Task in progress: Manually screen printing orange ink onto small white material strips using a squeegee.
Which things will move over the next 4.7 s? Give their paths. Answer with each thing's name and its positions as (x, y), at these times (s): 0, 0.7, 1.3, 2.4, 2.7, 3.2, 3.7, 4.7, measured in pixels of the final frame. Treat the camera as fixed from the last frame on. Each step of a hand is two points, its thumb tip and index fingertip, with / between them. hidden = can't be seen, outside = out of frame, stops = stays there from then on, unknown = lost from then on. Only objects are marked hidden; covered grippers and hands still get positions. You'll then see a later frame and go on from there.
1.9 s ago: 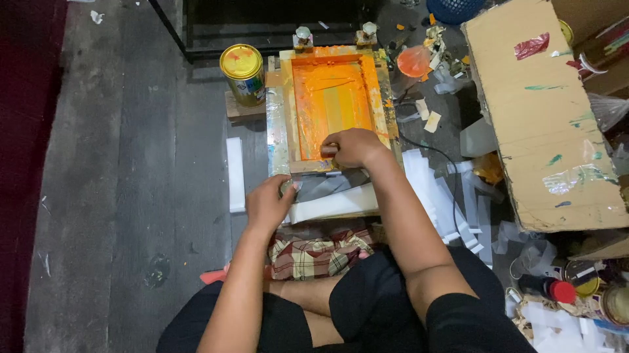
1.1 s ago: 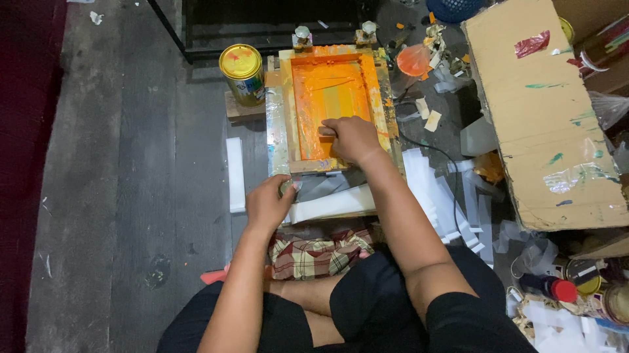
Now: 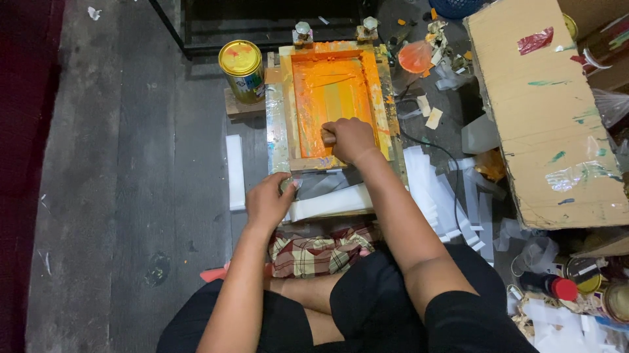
wooden squeegee: (335, 136) (335, 137) (337, 137) (335, 126) (337, 145) (334, 122) (336, 148) (334, 144)
right hand: (336, 150)/(327, 129) (339, 148)/(326, 130) (340, 148)/(328, 130) (340, 138)/(329, 115) (343, 150)/(338, 144) (337, 132)/(330, 112) (344, 154)/(332, 149) (341, 148)/(330, 144)

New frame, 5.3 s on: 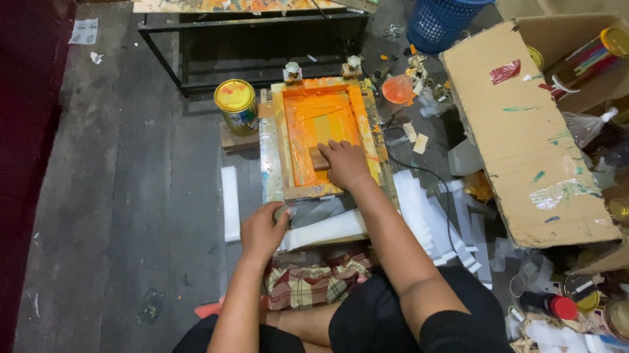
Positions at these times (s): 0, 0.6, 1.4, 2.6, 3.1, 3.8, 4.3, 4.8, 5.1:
wooden squeegee: (324, 157) (328, 171) (331, 176) (325, 158) (321, 157) (371, 189) (364, 180) (359, 164) (358, 168)
left hand: (286, 212)/(283, 205) (286, 211)/(283, 204) (285, 211)/(283, 204) (285, 212)/(282, 205) (285, 208)/(281, 203) (306, 220)/(291, 195) (302, 230)/(287, 201) (307, 219)/(288, 206) (308, 219)/(289, 209)
right hand: (331, 168)/(319, 145) (335, 170)/(334, 175) (338, 182)/(330, 179) (329, 156)/(330, 160) (329, 161)/(317, 150) (374, 199)/(369, 179) (372, 184)/(363, 170) (358, 174)/(352, 159) (347, 187)/(341, 160)

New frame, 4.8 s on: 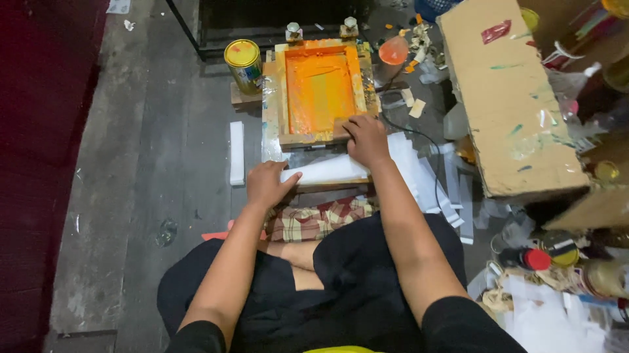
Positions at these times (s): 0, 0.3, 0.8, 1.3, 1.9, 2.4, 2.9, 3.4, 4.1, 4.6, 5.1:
wooden squeegee: (348, 127) (348, 126) (353, 111) (363, 91) (361, 98) (360, 109) (355, 127) (365, 140) stops
orange-inked wooden screen frame: (320, 92) (321, 91) (323, 84) (334, 73) (332, 75) (333, 82) (331, 91) (336, 101) stops
single translucent white strip: hidden hidden hidden hidden (305, 152) (299, 152) (287, 173) (290, 184) (318, 196) (304, 192) (295, 187)
left hand: (299, 173)/(286, 164) (300, 172)/(286, 166) (306, 172)/(295, 167) (325, 149)/(310, 151) (302, 156)/(294, 155) (297, 164)/(285, 153) (277, 200)/(277, 187) (285, 210)/(284, 189) (280, 229)/(276, 209) (259, 214)/(254, 197) (249, 206)/(242, 190)
right hand: (351, 140)/(346, 126) (341, 152)/(336, 127) (340, 140)/(333, 124) (332, 128)/(342, 107) (330, 131)/(341, 108) (331, 133)/(341, 108) (335, 141)/(337, 114) (330, 154)/(332, 160) (317, 187)/(308, 182) (347, 170)/(338, 165) (346, 171)/(342, 162)

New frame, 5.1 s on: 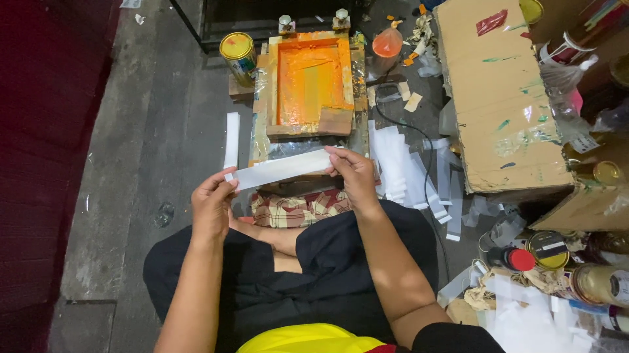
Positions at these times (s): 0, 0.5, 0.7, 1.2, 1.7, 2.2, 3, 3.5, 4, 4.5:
single translucent white strip: (281, 169) (275, 173) (272, 178) (270, 182) (287, 164) (290, 162) (288, 164) (297, 163) (311, 170) (331, 183)
left hand: (236, 183)/(232, 169) (265, 179)/(275, 160) (308, 157)/(311, 165) (304, 150)/(298, 167) (241, 159)/(245, 175) (246, 174)/(242, 173) (233, 188)/(241, 174) (253, 183)/(248, 170) (264, 186)/(258, 175) (286, 193)/(273, 191)
right hand: (332, 156)/(329, 147) (326, 161)/(326, 155) (317, 169)/(319, 163) (318, 167)/(321, 160) (340, 153)/(344, 147) (338, 153)/(342, 148) (345, 155)/(342, 151) (335, 152)/(346, 138) (310, 171)/(303, 152) (290, 185)/(278, 179)

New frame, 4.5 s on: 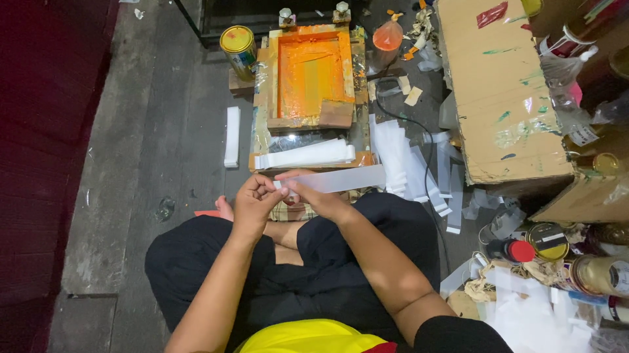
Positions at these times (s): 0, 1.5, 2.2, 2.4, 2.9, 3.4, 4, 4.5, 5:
single translucent white strip: (331, 180) (258, 171) (259, 177) (259, 183) (258, 192) (256, 201) (247, 212) (233, 175) (194, 142)
left hand: (286, 191)/(273, 189) (216, 172)/(199, 171) (245, 184)/(254, 159) (273, 178)/(283, 160) (281, 178)/(292, 178) (244, 194)/(253, 193) (218, 215)/(220, 208) (217, 194)/(213, 187) (212, 177)/(217, 172)
right hand: (290, 182)/(279, 177) (307, 163)/(297, 155) (305, 167)/(297, 157) (298, 172)/(289, 162) (292, 178)/(283, 170) (308, 171)/(302, 162) (305, 174)/(304, 165) (280, 148)/(283, 134) (221, 117)/(217, 115)

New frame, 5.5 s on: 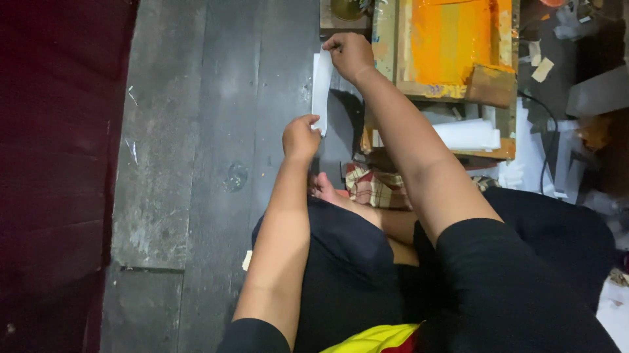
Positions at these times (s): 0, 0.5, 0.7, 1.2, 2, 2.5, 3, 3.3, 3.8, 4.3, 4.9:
stack of white strips: (452, 135) (452, 135) (452, 135) (452, 135) (452, 135) (452, 135) (452, 135) (452, 135) (434, 136) (421, 139) (421, 145)
left hand: (314, 132)/(316, 118) (320, 130)/(316, 115) (321, 130)/(318, 119) (324, 139)/(324, 108) (332, 145)/(330, 124) (332, 139)/(328, 108) (334, 128)/(321, 100) (381, 133)/(370, 98) (410, 171)/(412, 133) (395, 155)/(396, 129) (397, 154)/(404, 129)
right hand: (336, 51)/(325, 49) (335, 61)/(325, 54) (335, 69)/(323, 54) (325, 78)/(316, 55) (325, 82)/(317, 58) (319, 79)/(312, 61) (366, 182)/(355, 169) (462, 190)/(453, 172) (455, 153)/(460, 114) (452, 155)/(454, 127) (454, 156)/(454, 138)

